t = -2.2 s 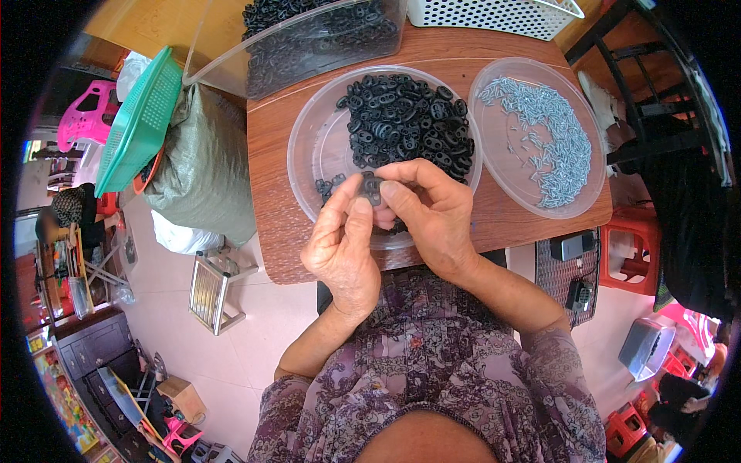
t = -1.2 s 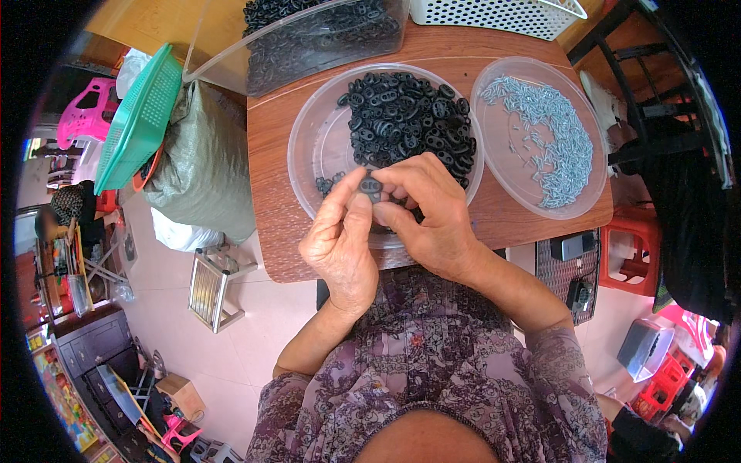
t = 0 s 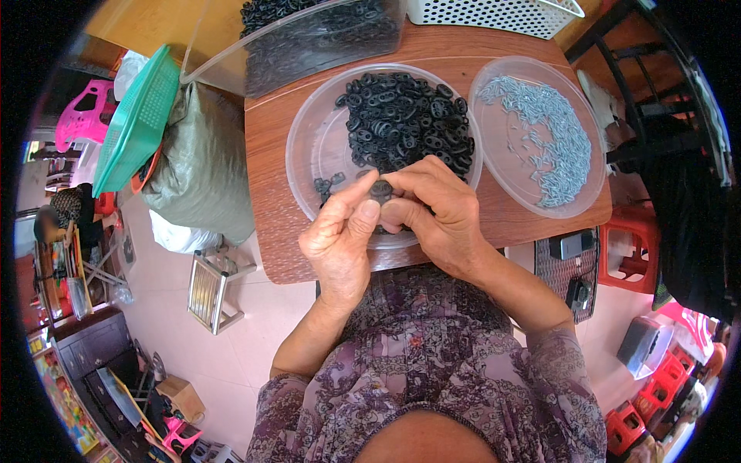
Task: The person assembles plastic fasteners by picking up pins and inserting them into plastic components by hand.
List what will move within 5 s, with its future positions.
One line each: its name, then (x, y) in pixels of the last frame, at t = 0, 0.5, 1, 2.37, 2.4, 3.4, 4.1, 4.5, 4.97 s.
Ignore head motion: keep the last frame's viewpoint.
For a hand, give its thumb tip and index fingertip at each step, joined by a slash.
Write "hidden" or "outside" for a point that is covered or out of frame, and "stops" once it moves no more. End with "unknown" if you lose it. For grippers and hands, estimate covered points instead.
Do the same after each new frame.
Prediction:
left hand: (377, 202)/(371, 174) (377, 206)/(370, 177) (372, 209)/(364, 179) (361, 196)/(360, 173) (361, 195)/(360, 172) (363, 200)/(359, 178) (361, 204)/(352, 181) (361, 200)/(355, 182) (327, 186)/(320, 163)
right hand: (394, 207)/(394, 185) (390, 209)/(391, 185) (390, 204)/(391, 187) (386, 206)/(381, 183) (387, 206)/(382, 182) (382, 198)/(377, 177) (378, 210)/(382, 182) (378, 200)/(382, 180) (419, 124)/(419, 103)

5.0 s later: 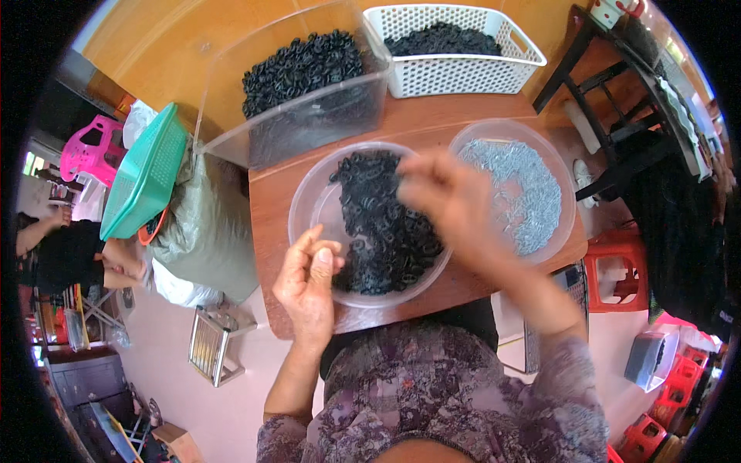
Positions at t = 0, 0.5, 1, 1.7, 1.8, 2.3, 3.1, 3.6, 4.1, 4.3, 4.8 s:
small black plastic insert: hidden hidden hidden (352, 254) (354, 256) (362, 258) (367, 268) (369, 270) (375, 270) (371, 270) (372, 257)
left hand: (327, 250)/(320, 229) (328, 245)/(335, 232) (329, 250)/(337, 239) (354, 260)/(351, 248) (359, 263)/(355, 251) (365, 263)/(362, 251) (365, 269)/(365, 260) (367, 270)/(368, 259) (372, 271)/(374, 258) (369, 270)/(371, 256) (372, 257)/(374, 252)
right hand: (406, 192)/(405, 172) (460, 120)/(458, 110) (513, 179)/(510, 170) (498, 186)/(496, 185) (497, 183)/(496, 183) (505, 191)/(513, 190) (487, 194)/(493, 195) (488, 179)/(490, 175) (471, 175)/(473, 175) (468, 178)/(473, 178) (470, 188)/(474, 186)

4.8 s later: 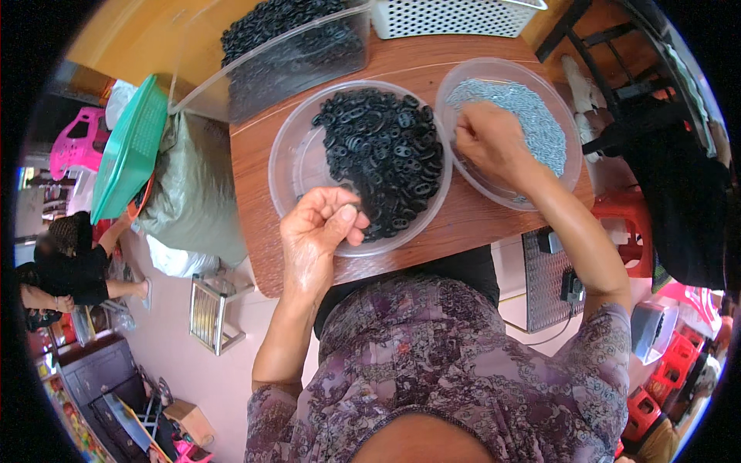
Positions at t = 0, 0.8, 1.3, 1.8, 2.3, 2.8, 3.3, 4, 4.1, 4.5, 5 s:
small black plastic insert: (353, 206) (352, 196) (351, 190) (340, 193) (337, 194) (338, 196) (333, 194) (316, 198) (317, 197) (330, 205) (304, 201)
small silver metal pin: hidden hidden hidden (345, 195) (345, 198) (345, 197) (342, 195) hidden hidden hidden (312, 198)
left hand: (353, 206)/(355, 201) (351, 185)/(350, 181) (352, 194)/(358, 182) (330, 191)/(339, 191) (333, 194)/(340, 190) (335, 196)/(341, 191) (331, 197)/(338, 193) (318, 204)/(317, 196) (318, 203)/(317, 195) (327, 205)/(326, 199) (301, 202)/(306, 196)
right hand: (458, 133)/(462, 130) (364, 207)/(377, 200) (363, 191)/(373, 193) (355, 195)/(358, 199) (359, 197)/(364, 200) (357, 198)/(365, 204) (348, 200)/(355, 202) (329, 212)/(340, 205) (327, 209)/(339, 203) (345, 216)/(352, 212) (344, 154)/(340, 148)

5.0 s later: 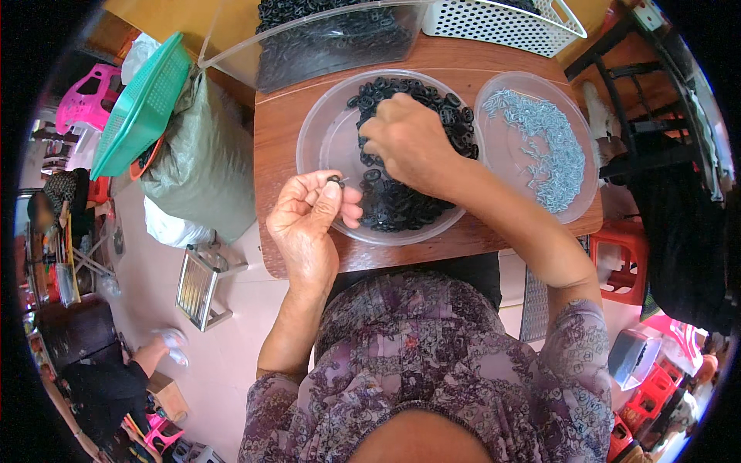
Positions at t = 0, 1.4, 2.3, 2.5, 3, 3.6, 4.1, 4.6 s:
small black plastic insert: (335, 181) (326, 182) (346, 184) (352, 184) (354, 184) (344, 184) (340, 187) (366, 197)
small silver metal pin: (344, 179) (334, 181) (355, 184) (360, 185) (357, 183) (353, 180) hidden hidden
right hand: (377, 141)/(375, 134) (376, 184)/(375, 175) (380, 185)/(367, 165) (379, 181)/(373, 168) (382, 192)/(376, 176) (385, 189)/(378, 172) (383, 188)/(374, 174) (385, 179)/(377, 169)

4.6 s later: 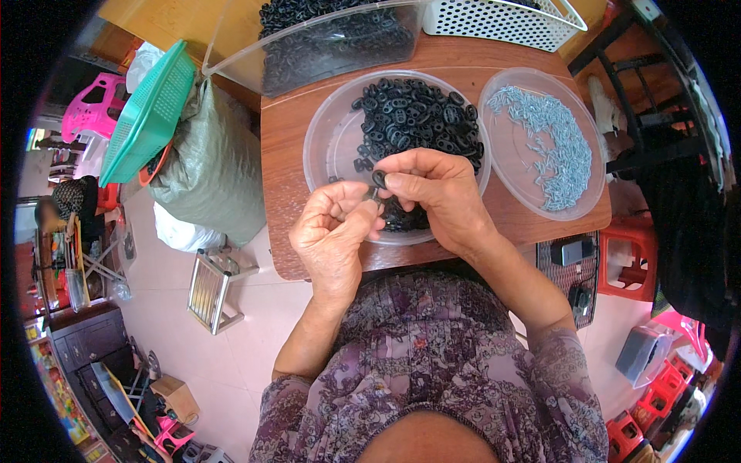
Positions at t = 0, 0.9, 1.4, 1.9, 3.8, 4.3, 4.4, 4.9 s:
black oval plastic ring: (380, 178) (374, 190) (375, 189) (377, 189) (377, 204) stops
left hand: (370, 201)/(362, 187) (373, 202)/(360, 181) (377, 197)/(363, 177) (371, 192)/(368, 172) (370, 211)/(362, 189) (370, 213)/(362, 194) (370, 215)/(363, 196) (361, 212)/(355, 190)
right hand: (391, 178)/(383, 169) (386, 191)/(377, 178) (391, 193)/(384, 186) (388, 206)/(385, 186) (382, 220)/(388, 194) (382, 216)/(387, 192) (380, 216)/(386, 193) (377, 225)/(387, 202)

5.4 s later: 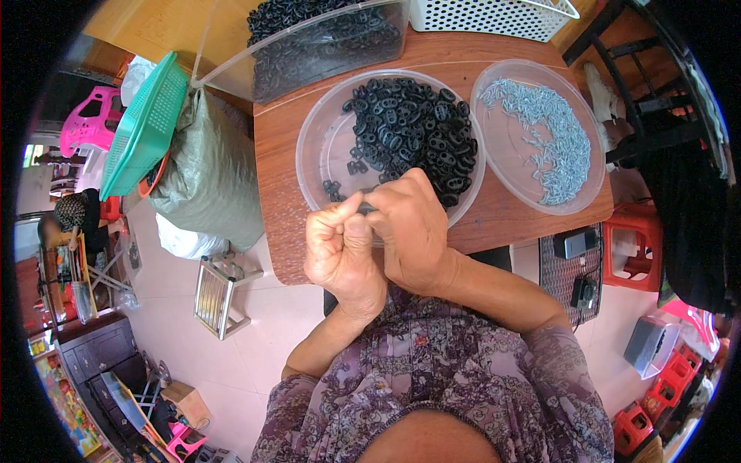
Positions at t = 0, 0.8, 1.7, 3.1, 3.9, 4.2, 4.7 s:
small black plastic insert: (366, 208) (365, 218) (456, 84) hidden hidden hidden hidden
black oval plastic ring: (366, 208) (365, 218) (456, 84) hidden hidden hidden hidden
small black plastic insert: hidden hidden hidden (348, 166) (395, 181) (381, 193) (371, 196)
left hand: (358, 220)/(352, 201) (349, 232)/(348, 209) (349, 177)/(355, 156) (339, 172)/(347, 160) (390, 190)/(382, 161) (383, 195)/(384, 185) (366, 194)/(371, 190)
right hand: (364, 222)/(370, 205) (359, 230)/(368, 216) (464, 86)/(465, 79) (527, 133)/(523, 127) (410, 180)/(406, 186) (398, 199)/(397, 203) (507, 116)/(505, 120)

